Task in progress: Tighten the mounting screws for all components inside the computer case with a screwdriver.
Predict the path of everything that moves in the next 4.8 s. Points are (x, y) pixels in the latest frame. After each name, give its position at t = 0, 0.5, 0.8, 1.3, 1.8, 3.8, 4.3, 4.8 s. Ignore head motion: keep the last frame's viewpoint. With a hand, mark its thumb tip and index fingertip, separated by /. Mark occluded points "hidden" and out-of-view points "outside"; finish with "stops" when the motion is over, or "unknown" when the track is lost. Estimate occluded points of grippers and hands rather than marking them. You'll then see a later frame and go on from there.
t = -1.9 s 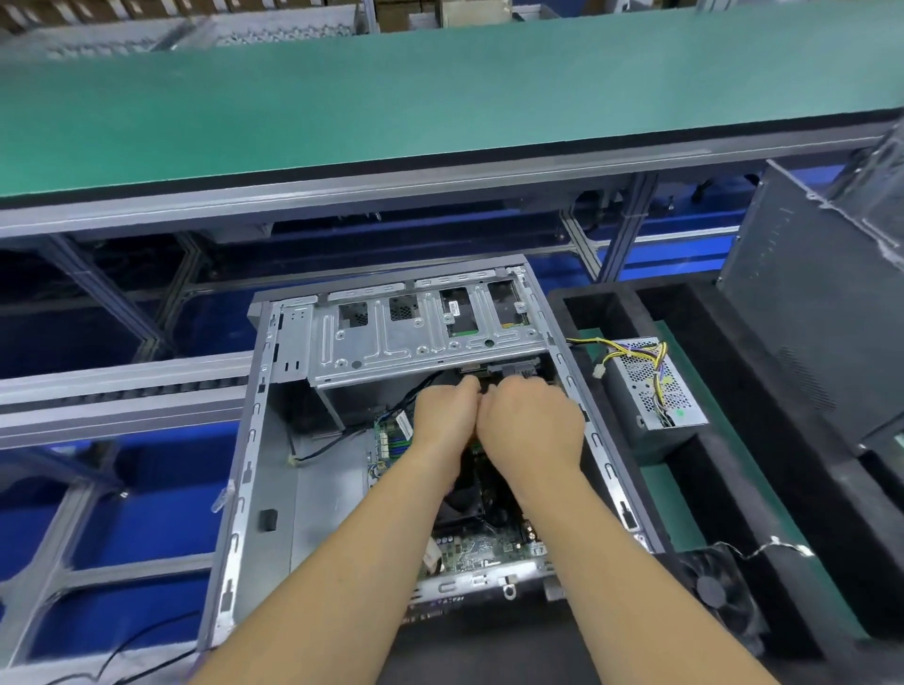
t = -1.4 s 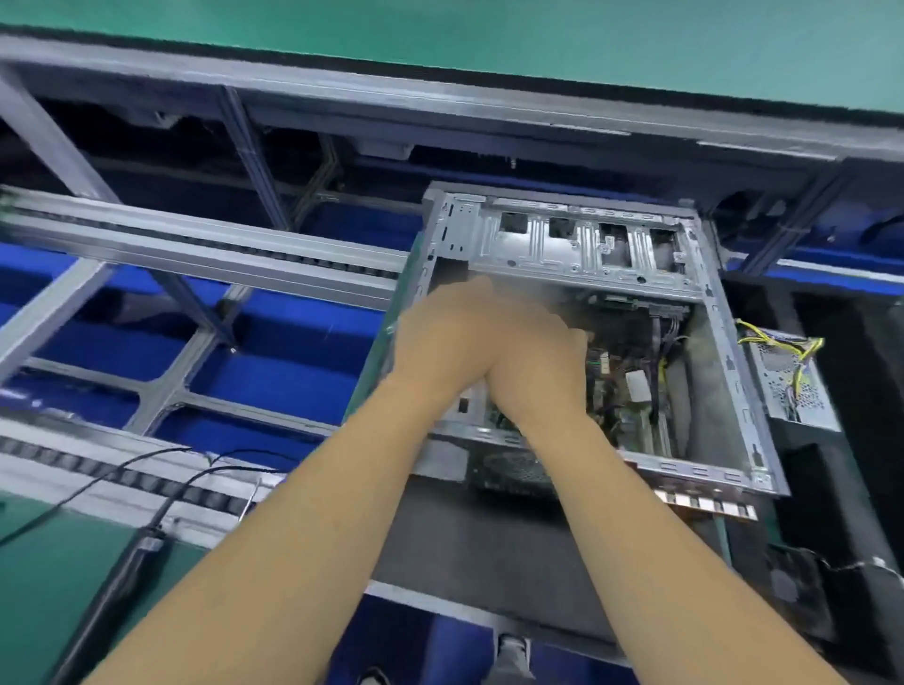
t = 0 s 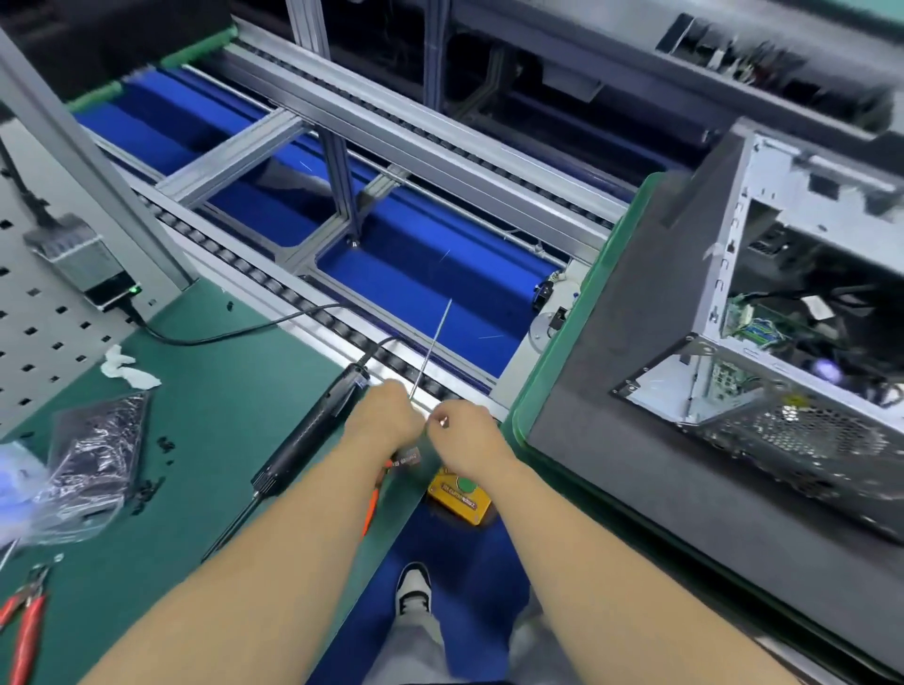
long screwdriver with orange and black handle: (397, 438) (854, 245) outside outside (880, 324) hidden hidden outside
left hand: (401, 421)/(399, 420) (863, 161)/(888, 152) outside (868, 297)/(884, 287) (851, 320)/(851, 312) unknown
right hand: (438, 425)/(437, 445) (832, 212)/(858, 170) outside (887, 307)/(893, 321) (859, 334)/(895, 364) unknown

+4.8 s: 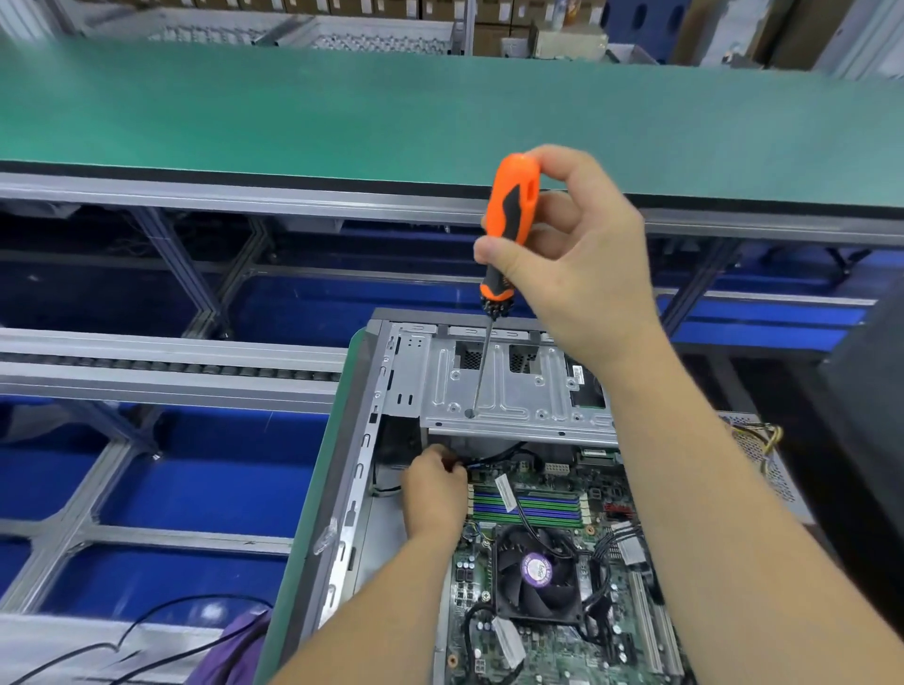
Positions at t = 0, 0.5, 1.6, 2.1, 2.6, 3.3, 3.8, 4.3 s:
long screwdriver with orange and black handle: (497, 287) (525, 284) (508, 302) (505, 306) (500, 310) (496, 340) (499, 339) (501, 328)
left hand: (451, 466)/(457, 461) (454, 468)/(463, 461) (448, 471)/(445, 457) (449, 474)/(447, 458) (451, 471)/(451, 458) (439, 484)/(445, 495) (437, 485)/(445, 494) (437, 470)/(436, 462)
right hand: (479, 247)/(512, 179) (519, 234)/(557, 186) (497, 260)/(533, 211) (486, 259)/(530, 191) (483, 264)/(521, 200) (480, 299)/(517, 253) (481, 298)/(522, 251) (484, 282)/(524, 235)

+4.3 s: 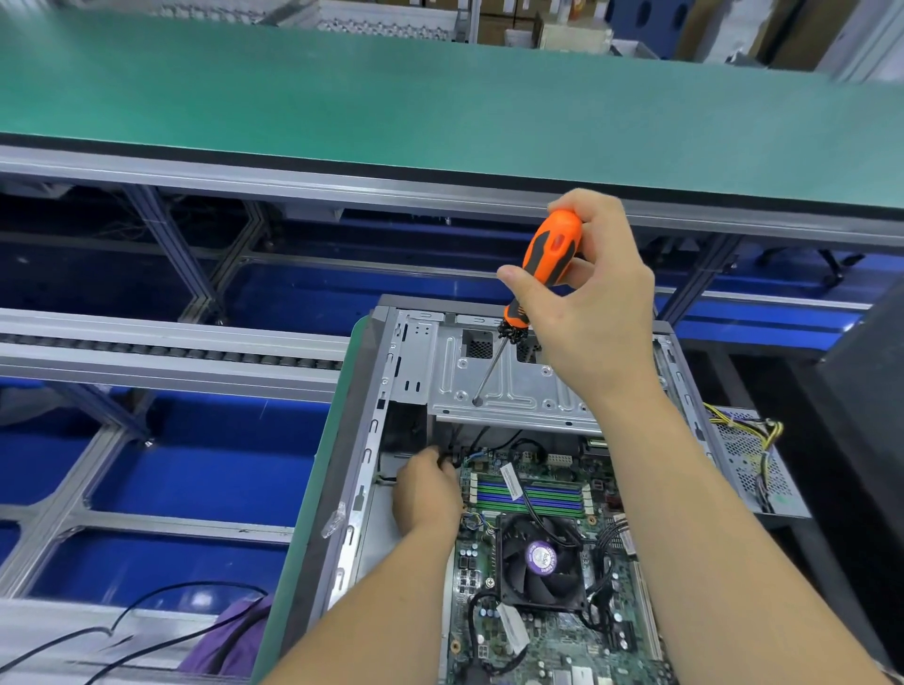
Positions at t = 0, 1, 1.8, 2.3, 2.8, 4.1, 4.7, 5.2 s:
long screwdriver with orange and black handle: (518, 314) (526, 302) (529, 302) stops
left hand: (441, 459)/(439, 451) (450, 456)/(454, 460) (439, 467)/(453, 471) (435, 483)/(449, 474) (456, 463)/(458, 466) (444, 480)/(462, 454) (440, 464)/(445, 460) (445, 460)/(449, 461)
right hand: (502, 267)/(547, 220) (512, 251)/(557, 206) (518, 251)/(561, 205) (526, 253)/(571, 207) (528, 253)/(572, 210) (517, 258)/(561, 207) (518, 257)/(561, 203) (526, 255)/(568, 203)

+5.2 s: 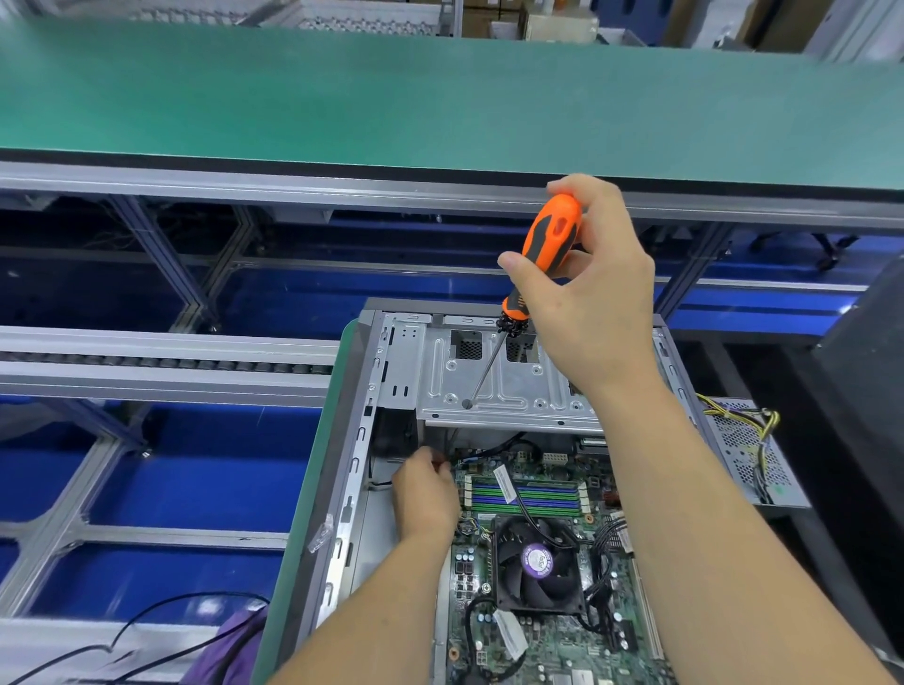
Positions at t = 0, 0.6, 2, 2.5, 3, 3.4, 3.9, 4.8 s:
long screwdriver with orange and black handle: (517, 305) (516, 302) (501, 309) (499, 304) (489, 314) stops
left hand: (438, 463)/(442, 464) (444, 465)/(445, 468) (446, 463)/(445, 456) (446, 473)/(445, 478) (437, 467)/(436, 453) (442, 466)/(446, 451) (451, 473)/(460, 478) (450, 461)/(452, 473)
right hand: (506, 254)/(547, 198) (508, 249)/(545, 194) (484, 265)/(511, 201) (479, 260)/(508, 192) (468, 273)/(493, 205) (465, 265)/(491, 197) (462, 271)/(492, 202) (469, 264)/(499, 199)

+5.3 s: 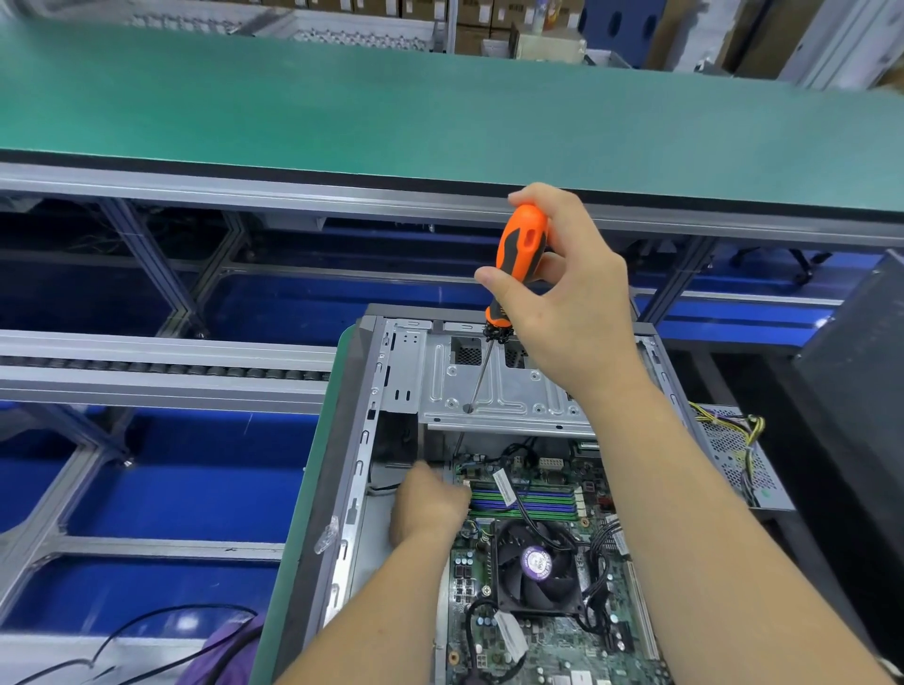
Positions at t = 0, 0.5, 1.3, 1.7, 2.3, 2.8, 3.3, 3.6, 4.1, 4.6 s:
long screwdriver with orange and black handle: (499, 314) (499, 315) (503, 309) (504, 308) (506, 305) (511, 305) (510, 305) (511, 308) (513, 303) (508, 297)
left hand: (460, 489)/(445, 487) (437, 463)/(432, 451) (441, 463)/(446, 455) (441, 464)/(450, 460) (439, 467)/(447, 456) (441, 465)/(448, 461) stops
right hand: (478, 270)/(509, 207) (479, 271)/(509, 211) (488, 262)/(518, 203) (490, 263)/(520, 201) (492, 259)/(522, 199) (498, 259)/(528, 200) (498, 257)/(530, 198) (498, 260)/(532, 205) (496, 254)/(530, 189) (495, 247)/(521, 177)

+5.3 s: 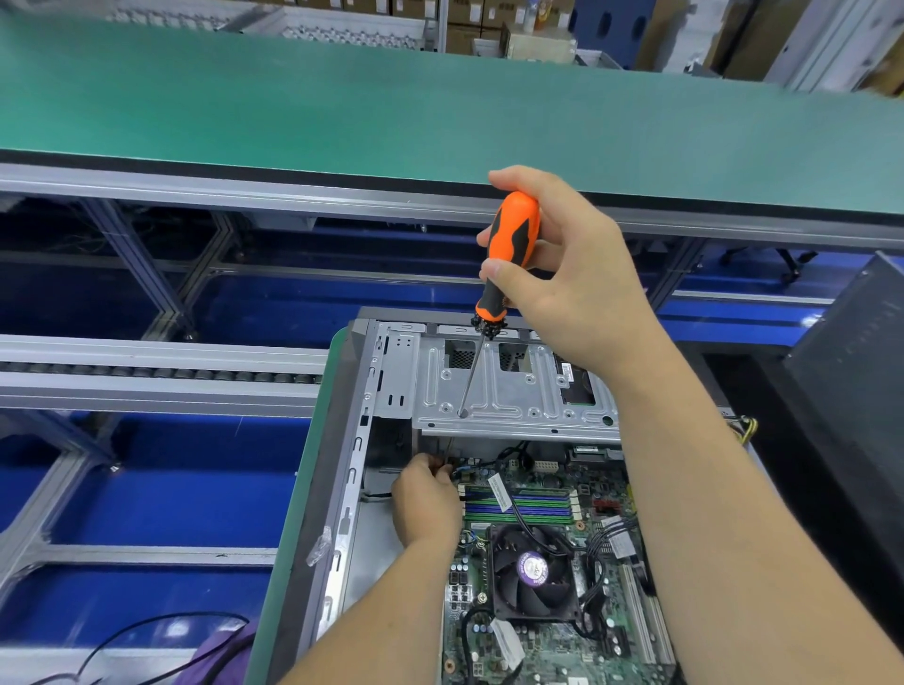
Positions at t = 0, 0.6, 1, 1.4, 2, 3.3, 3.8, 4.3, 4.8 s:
long screwdriver with orange and black handle: (490, 308) (489, 313) (489, 318) (485, 335) (485, 332) (487, 325) stops
left hand: (436, 472)/(443, 472) (436, 468)/(438, 470) (440, 478)/(446, 496) (446, 484)/(455, 495) (440, 475)/(441, 484) (437, 467)/(450, 453) (439, 463)/(451, 453) (442, 461)/(449, 459) (432, 474)/(445, 463)
right hand: (488, 268)/(488, 184) (479, 274)/(482, 196) (479, 280)/(485, 207) (473, 302)/(478, 236) (474, 297)/(481, 231) (474, 287)/(482, 222) stops

